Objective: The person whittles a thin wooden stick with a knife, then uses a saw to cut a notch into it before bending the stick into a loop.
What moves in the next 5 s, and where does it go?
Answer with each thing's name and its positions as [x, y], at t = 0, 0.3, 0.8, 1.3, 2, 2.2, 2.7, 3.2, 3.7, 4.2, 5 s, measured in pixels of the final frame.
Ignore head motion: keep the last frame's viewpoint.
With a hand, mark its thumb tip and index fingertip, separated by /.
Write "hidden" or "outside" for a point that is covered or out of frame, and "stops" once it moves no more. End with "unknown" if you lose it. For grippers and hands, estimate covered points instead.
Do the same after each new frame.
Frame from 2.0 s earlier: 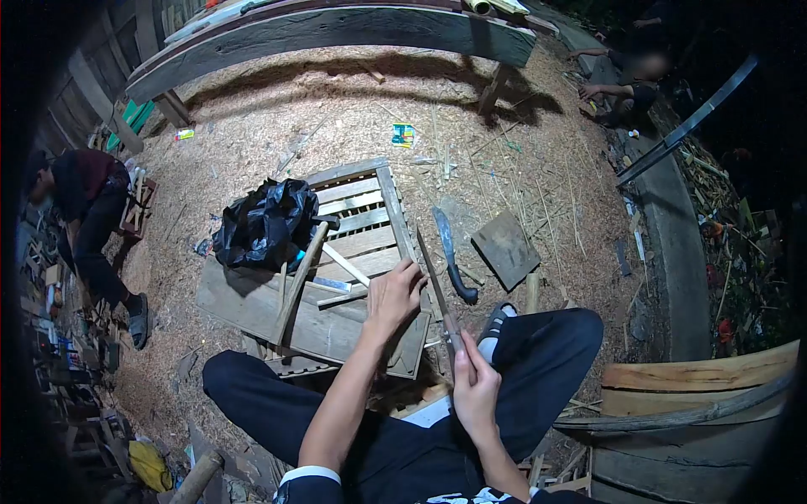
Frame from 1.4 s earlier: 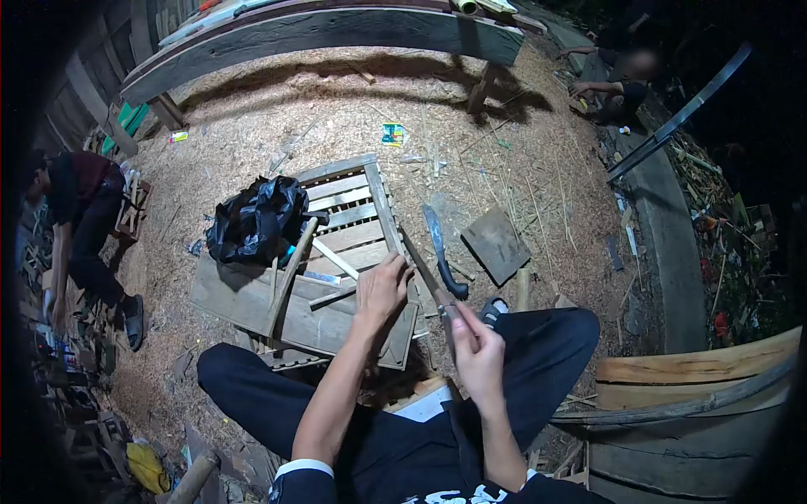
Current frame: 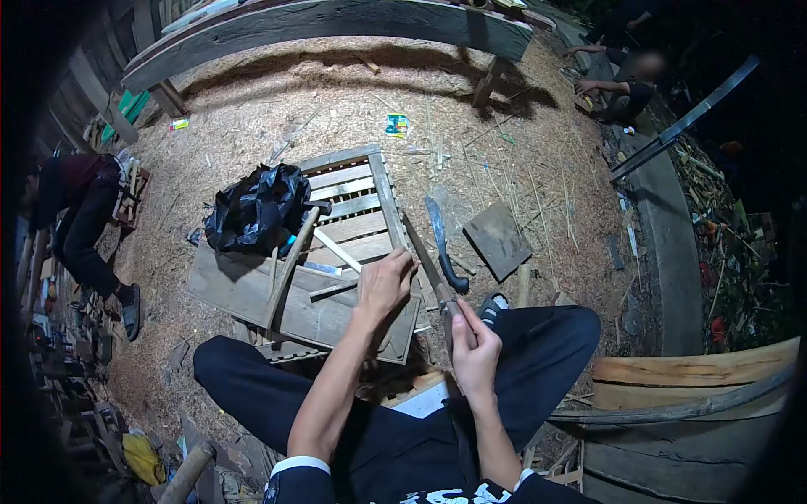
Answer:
hand saw with brown handle: [438, 285] [434, 288] [449, 273] [433, 279] [435, 286] [432, 275] [432, 282] [428, 276] [432, 282] [444, 272] [335, 239]
thin wooden stick: [352, 285] [351, 283] [352, 283] [351, 281] [351, 282] [352, 282] [352, 281] [352, 283] [352, 282] [349, 284] [250, 292]
left hand: [416, 263]/[409, 260] [413, 263]/[408, 258] [416, 262]/[408, 259] [415, 264]/[409, 260] [414, 264]/[406, 261] [415, 263]/[407, 260] [416, 266]/[408, 261] [416, 265]/[407, 262] [416, 265]/[407, 262] [414, 259]/[405, 255] [289, 284]/[291, 270]
right hand: [457, 314]/[460, 297] [449, 327]/[455, 309] [463, 321]/[467, 303] [448, 307]/[452, 290] [452, 316]/[455, 301] [445, 299]/[448, 285] [445, 307]/[449, 293] [441, 308]/[446, 292] [447, 319]/[452, 303] [459, 327]/[466, 302] [343, 285]/[339, 254]

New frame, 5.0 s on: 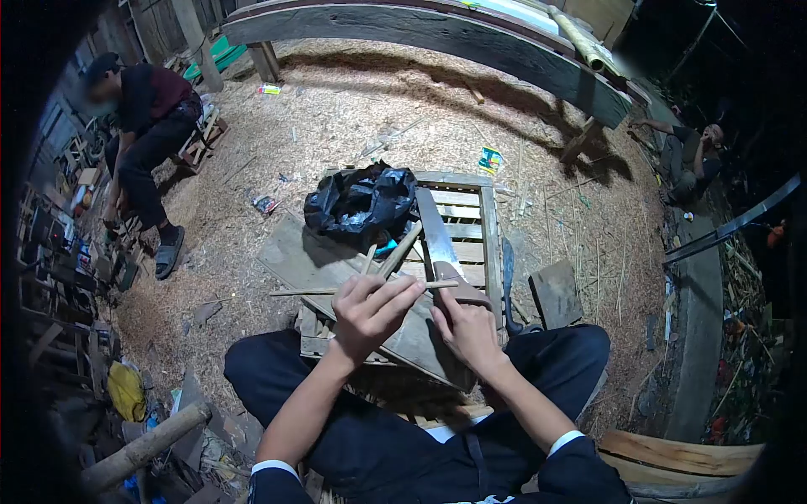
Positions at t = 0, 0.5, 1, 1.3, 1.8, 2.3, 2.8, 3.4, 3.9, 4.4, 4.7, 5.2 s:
thin wooden stick: [363, 289] [377, 283] [383, 286] [372, 288] [368, 297] [373, 289] [375, 299] stops
left hand: [406, 292]/[420, 280] [427, 284]/[436, 271] [435, 287]/[440, 271] [435, 296]/[431, 283] [431, 314]/[424, 306] [437, 292]/[429, 285] [431, 302]/[438, 284] [428, 293]/[428, 283] [422, 305]/[425, 291] [426, 300]/[428, 284] [427, 298]/[430, 283] [430, 296]/[436, 279]
right hand: [440, 305]/[446, 275] [462, 292]/[459, 271] [464, 286]/[460, 270] [452, 297]/[446, 283] [449, 318]/[439, 302] [451, 294]/[447, 284] [456, 290]/[448, 284] [452, 288]/[444, 279] [448, 308]/[445, 293] [452, 297]/[444, 288] [452, 294]/[448, 290] [449, 286]/[454, 283]

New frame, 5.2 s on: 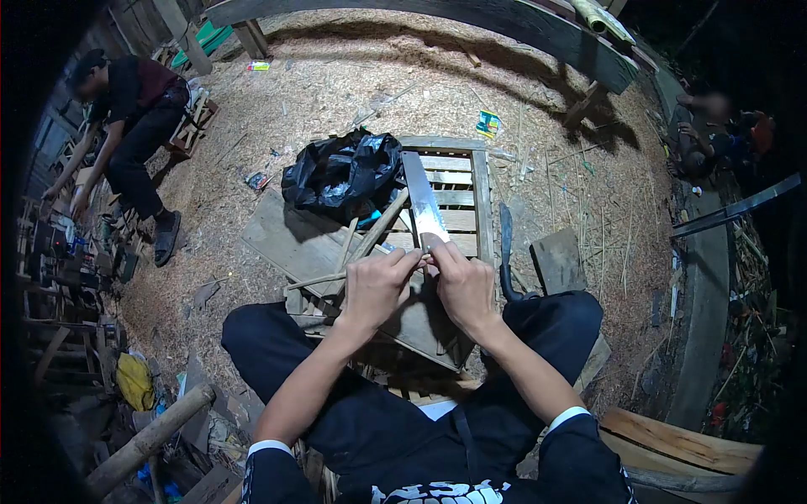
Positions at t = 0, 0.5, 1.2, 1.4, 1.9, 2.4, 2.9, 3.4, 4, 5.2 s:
thin wooden stick: [351, 273] [349, 276] [350, 275] [350, 276] [351, 270] [349, 267] [352, 267] [361, 281] [343, 270] [458, 206]
left hand: [413, 269]/[418, 251] [410, 268]/[415, 252] [411, 274]/[412, 259] [415, 270]/[414, 259] [409, 268]/[414, 256] [415, 262]/[414, 252] [416, 266]/[408, 257] [417, 298]/[400, 287] [406, 288]/[398, 274] [440, 303]/[452, 262]
right hand: [433, 258]/[439, 256] [433, 259]/[432, 247] [434, 271]/[432, 257] [437, 269]/[436, 258] [434, 262]/[434, 254] [433, 259]/[435, 245] [434, 269]/[433, 256] [435, 301]/[431, 292] [432, 286]/[429, 272] [478, 252]/[486, 242]

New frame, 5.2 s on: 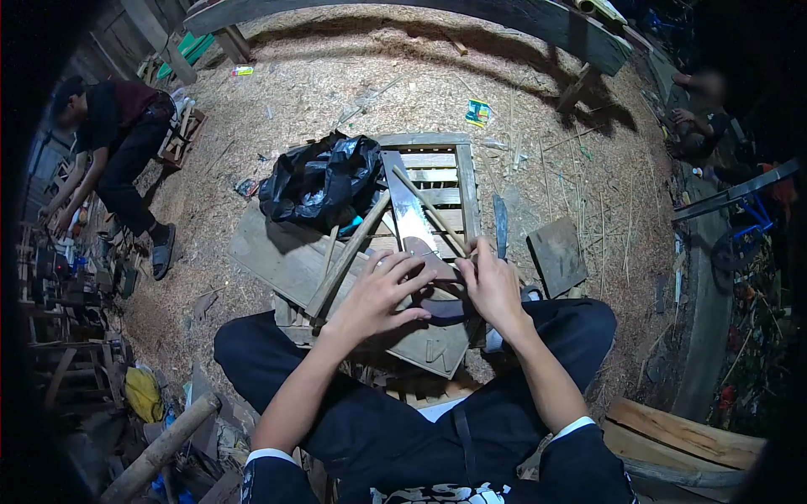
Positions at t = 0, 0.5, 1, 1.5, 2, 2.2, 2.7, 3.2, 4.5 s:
thin wooden stick: [432, 213] [427, 261] stops
small wooden offcut: hidden [414, 308] [409, 333] [418, 336] [407, 328] [414, 324] hidden hidden hidden
left hand: [425, 311]/[435, 269] [407, 326]/[415, 294] [391, 342]/[399, 328] [404, 342]/[412, 332] [398, 330]/[400, 322] [404, 333]/[404, 324] [414, 349]/[418, 341] [418, 353]/[421, 340] [410, 355]/[420, 337]
right hand: [464, 255]/[472, 243] [423, 321]/[423, 302] [415, 341]/[418, 324] [423, 339]/[423, 329] [414, 333]/[415, 321] [421, 329]/[420, 313] [444, 315]/[442, 295] [436, 319]/[433, 304] [443, 326]/[441, 310]

